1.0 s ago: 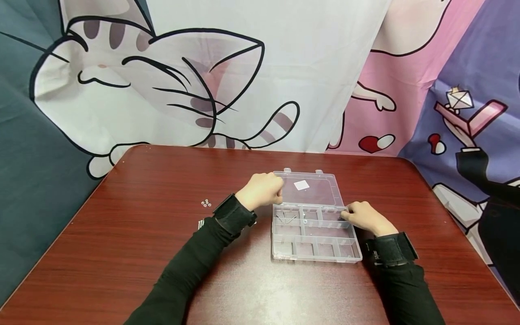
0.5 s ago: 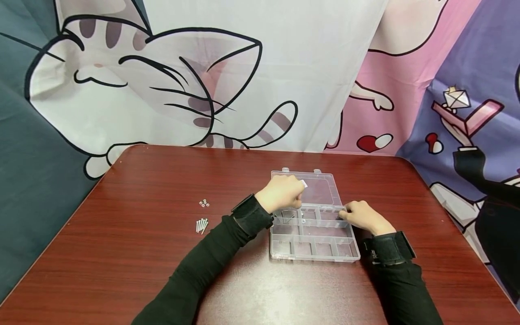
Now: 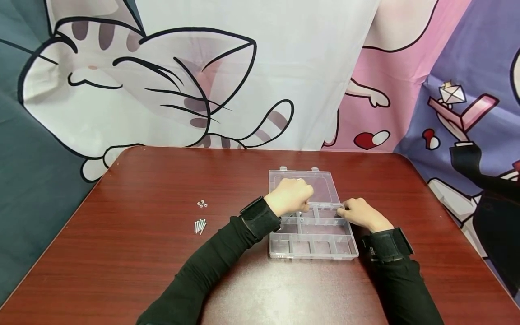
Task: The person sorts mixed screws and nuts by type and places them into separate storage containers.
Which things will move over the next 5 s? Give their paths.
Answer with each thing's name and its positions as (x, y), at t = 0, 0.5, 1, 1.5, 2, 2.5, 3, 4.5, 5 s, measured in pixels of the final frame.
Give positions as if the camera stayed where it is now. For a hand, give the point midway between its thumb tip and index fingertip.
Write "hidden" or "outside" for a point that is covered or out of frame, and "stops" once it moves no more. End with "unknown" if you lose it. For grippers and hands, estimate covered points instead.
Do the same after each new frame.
small silver nut: hidden hidden (310, 203) (311, 215) stops
left hand: (297, 204) (299, 204) (301, 205) (299, 204) (293, 200) (275, 196) (257, 195) (195, 200) (186, 219)

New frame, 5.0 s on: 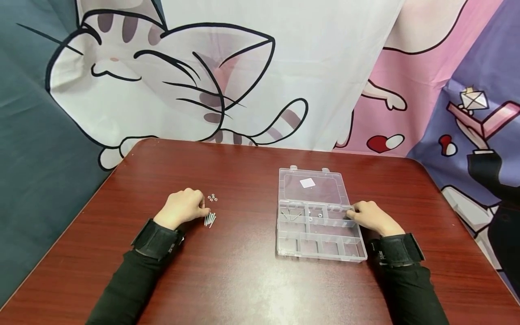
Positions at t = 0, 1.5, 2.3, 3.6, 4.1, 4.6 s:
long silver screw: (206, 220) (200, 218) (209, 210) hidden hidden (289, 225)
left hand: (197, 211) (190, 220) (197, 214) (268, 210) (282, 217) (280, 217)

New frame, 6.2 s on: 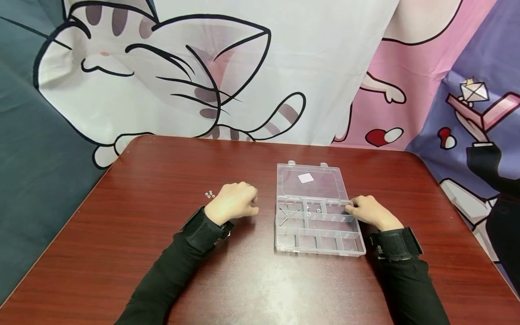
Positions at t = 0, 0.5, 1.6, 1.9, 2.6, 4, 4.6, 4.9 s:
long silver screw: (204, 216) (204, 216) (204, 216) (204, 218) (200, 211) (227, 199) (247, 197) (259, 197)
left hand: (246, 207) (231, 204) (192, 216) (192, 215) (190, 213) (217, 201) (236, 199) (248, 199)

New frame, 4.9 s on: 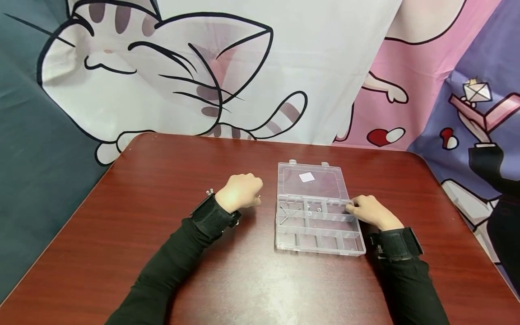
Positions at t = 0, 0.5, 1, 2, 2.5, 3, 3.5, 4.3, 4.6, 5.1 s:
long silver screw: (259, 196) (274, 198) (288, 203) hidden hidden (284, 211) stops
left hand: (248, 198) (264, 199) (279, 207) (282, 206) (272, 206) (259, 201) (243, 199) (211, 200) (206, 204) (198, 211)

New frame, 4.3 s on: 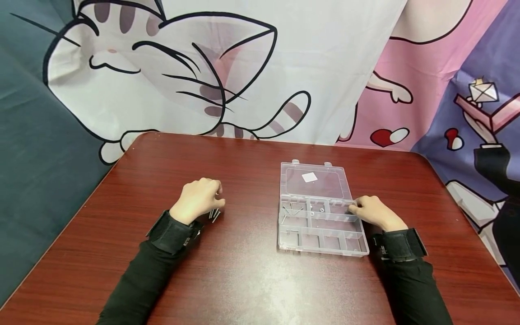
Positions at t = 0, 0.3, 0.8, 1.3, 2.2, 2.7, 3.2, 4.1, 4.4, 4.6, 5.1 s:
long silver screw: (210, 214) (210, 214) (210, 215) (210, 214) (204, 203) hidden hidden hidden hidden hidden hidden
left hand: (214, 199) (209, 203) (201, 210) (202, 210) (194, 208) (197, 210) (209, 205) (234, 204) (243, 203) (250, 203) (264, 203)

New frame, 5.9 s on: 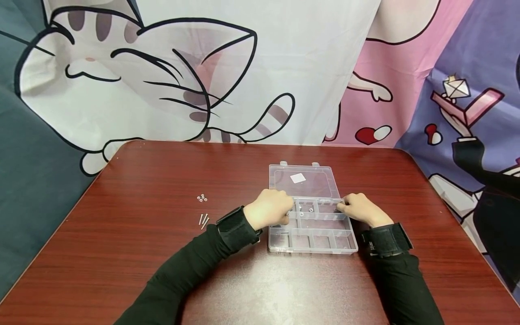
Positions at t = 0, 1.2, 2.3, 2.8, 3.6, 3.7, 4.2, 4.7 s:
left hand: (275, 214) (277, 214) (241, 203) (222, 202) (195, 209) (191, 212) (191, 216) (187, 215)

